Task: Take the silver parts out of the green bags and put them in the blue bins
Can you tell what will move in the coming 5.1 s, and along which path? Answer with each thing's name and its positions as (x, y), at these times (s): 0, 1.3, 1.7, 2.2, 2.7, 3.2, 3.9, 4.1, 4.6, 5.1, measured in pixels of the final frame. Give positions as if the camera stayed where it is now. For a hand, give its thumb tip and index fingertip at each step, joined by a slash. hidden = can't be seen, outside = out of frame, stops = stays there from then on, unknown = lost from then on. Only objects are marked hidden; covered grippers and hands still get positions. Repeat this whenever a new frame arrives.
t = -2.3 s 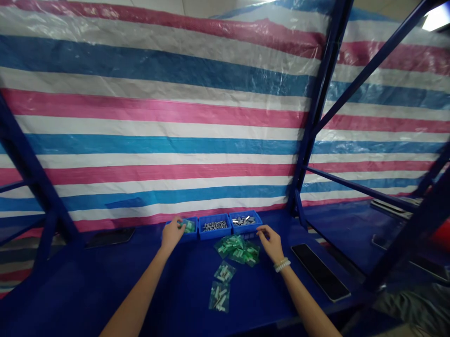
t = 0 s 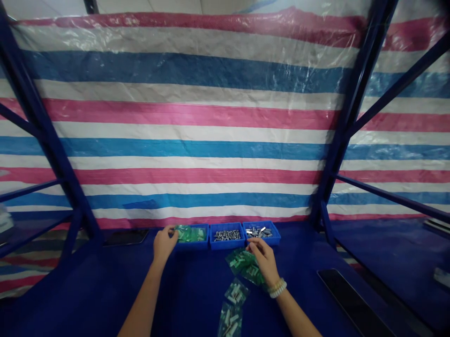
green bag of silver parts: hidden (231, 254) (233, 253) (234, 255) (223, 242) (198, 231) hidden hidden hidden hidden
left hand: (178, 231)/(178, 229) (231, 258)/(225, 250) (230, 253)/(226, 251) (221, 257)/(229, 266) (218, 240)/(213, 236) (200, 230)/(200, 226) (213, 244)/(216, 240) (228, 252)/(226, 243) (229, 253)/(227, 250) (228, 261)/(229, 267)
right hand: (251, 242)/(248, 242) (239, 255)/(238, 250) (239, 258)/(237, 255) (250, 258)/(244, 268) (245, 248)/(244, 244) (253, 243)/(250, 242) (256, 261)/(245, 250) (247, 246)/(244, 244) (239, 255)/(241, 253) (248, 256)/(242, 258)

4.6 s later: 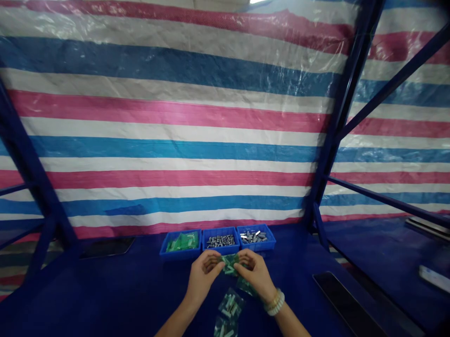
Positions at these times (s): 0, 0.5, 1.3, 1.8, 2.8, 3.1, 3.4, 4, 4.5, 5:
green bag of silver parts: (231, 264) (232, 266) (163, 236) hidden hidden hidden hidden hidden hidden hidden
green bag of silver parts: hidden hidden (235, 266) (235, 266) (230, 268) (229, 264) (230, 262) (204, 243) (169, 242) hidden
left hand: (223, 263)/(221, 259) (222, 272)/(224, 278) (164, 235)/(164, 235) (172, 243)/(174, 248) (226, 262)/(223, 259) (223, 264)/(222, 267) (217, 269)/(224, 279) (198, 244)/(192, 243) (165, 237)/(166, 236) (210, 261)/(210, 256)
right hand: (234, 264)/(236, 261) (244, 265)/(238, 268) (243, 256)/(242, 248) (243, 257)/(239, 254) (238, 255)/(238, 262) (236, 265)/(237, 265) (247, 267)/(241, 277) (238, 260)/(237, 251) (240, 258)/(239, 252) (242, 255)/(241, 253)

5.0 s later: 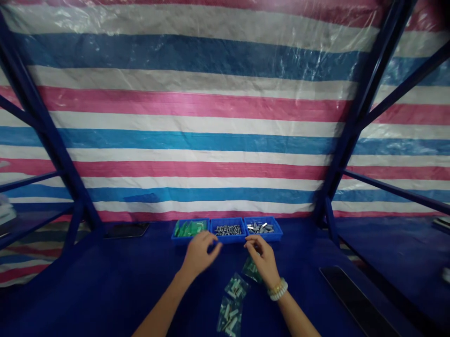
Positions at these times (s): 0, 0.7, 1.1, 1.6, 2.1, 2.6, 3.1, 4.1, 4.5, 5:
green bag of silver parts: (237, 287) (227, 263) (233, 252) (234, 254) (220, 243) (181, 221) hidden hidden hidden hidden
green bag of silver parts: hidden hidden hidden hidden hidden (253, 269) (253, 269) (235, 267) (233, 260) (233, 260)
left hand: (216, 247)/(217, 242) (228, 271)/(233, 252) (231, 254)/(228, 250) (225, 256)/(229, 264) (218, 238)/(215, 239) (182, 219)/(181, 219) (191, 224)/(189, 219) (227, 260)/(226, 256) (227, 261)/(227, 263) (222, 264)/(225, 270)
right hand: (247, 243)/(246, 241) (244, 244)/(243, 241) (239, 252)/(241, 253) (248, 253)/(242, 259) (244, 246)/(244, 236) (250, 242)/(249, 236) (260, 238)/(256, 235) (231, 264)/(235, 257) (238, 259)/(240, 259) (245, 259)/(241, 260)

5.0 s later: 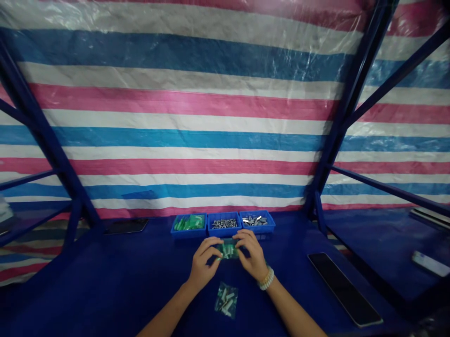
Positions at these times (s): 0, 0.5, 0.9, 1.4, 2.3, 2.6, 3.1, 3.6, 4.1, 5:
green bag of silver parts: (228, 249) (200, 223) (179, 212) hidden hidden hidden hidden hidden hidden hidden
green bag of silver parts: (226, 301) (226, 301) (226, 301) (226, 301) (228, 257) (227, 254) (231, 250) (227, 248) (184, 215) hidden
left hand: (218, 253)/(221, 259) (198, 221)/(196, 216) (178, 209)/(178, 202) (191, 218)/(195, 216) (228, 256)/(228, 246) (228, 251)/(222, 238) (219, 257)/(225, 265) (222, 249)/(220, 244) (182, 213)/(179, 206) (213, 230)/(214, 226)
right hand: (240, 248)/(236, 249) (240, 239)/(239, 230) (246, 233)/(245, 229) (247, 234)/(245, 229) (238, 239)/(236, 236) (228, 252)/(230, 250) (243, 250)/(236, 257) (233, 249)/(234, 237) (238, 242)/(237, 231) (266, 225)/(265, 221)

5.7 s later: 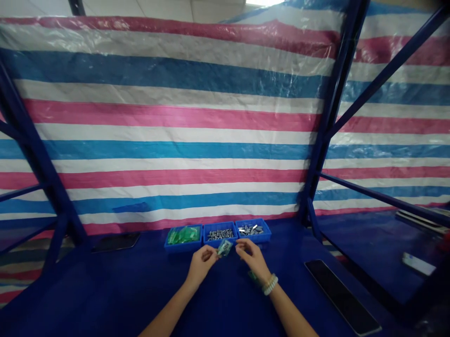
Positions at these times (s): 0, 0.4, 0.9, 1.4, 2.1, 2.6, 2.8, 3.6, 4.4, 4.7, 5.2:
green bag of silver parts: (224, 249) (227, 256) (227, 260) (225, 258) (194, 220) (192, 228) (193, 228) hidden hidden hidden hidden
green bag of silver parts: (253, 277) (253, 277) (253, 277) (253, 277) (253, 277) (253, 277) (253, 277) (258, 277) (224, 256) (227, 259) (226, 260)
left hand: (219, 255)/(219, 259) (226, 259)/(223, 257) (218, 264)/(224, 270) (224, 258)/(223, 254) (193, 220)/(194, 220) (187, 225)/(191, 226) (190, 223)/(192, 225) (198, 249)/(202, 222) (220, 258)/(220, 258) (218, 263)/(224, 271) (223, 257)/(222, 253)
right hand: (237, 248)/(236, 244) (229, 258)/(230, 256) (239, 259)/(232, 267) (231, 258)/(230, 245) (253, 238)/(252, 236) (256, 237)/(254, 235) (256, 237)/(254, 235) (261, 277)/(264, 271) (231, 255)/(230, 257) (238, 256)/(231, 262) (232, 259)/(230, 244)

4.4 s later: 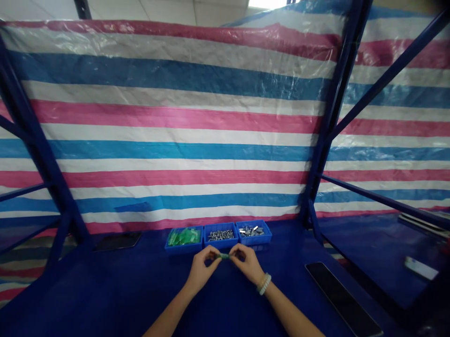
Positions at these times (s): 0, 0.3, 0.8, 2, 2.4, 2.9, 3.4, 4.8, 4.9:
green bag of silver parts: (224, 256) (227, 260) (226, 260) (182, 222) (181, 226) (181, 231) hidden hidden hidden
left hand: (221, 258)/(220, 258) (219, 263)/(225, 271) (224, 257)/(222, 253) (181, 220)/(183, 218) (182, 224)/(183, 224) (183, 228)/(185, 229) (165, 229)/(168, 227) (164, 235)/(165, 231) (166, 234)/(166, 231)
right hand: (231, 256)/(230, 257) (239, 256)/(231, 262) (232, 259)/(230, 245) (241, 246)/(241, 247) (242, 245)/(242, 247) (247, 243)/(246, 245) (321, 284)/(340, 274) (327, 293)/(344, 286) (328, 292)/(344, 285)

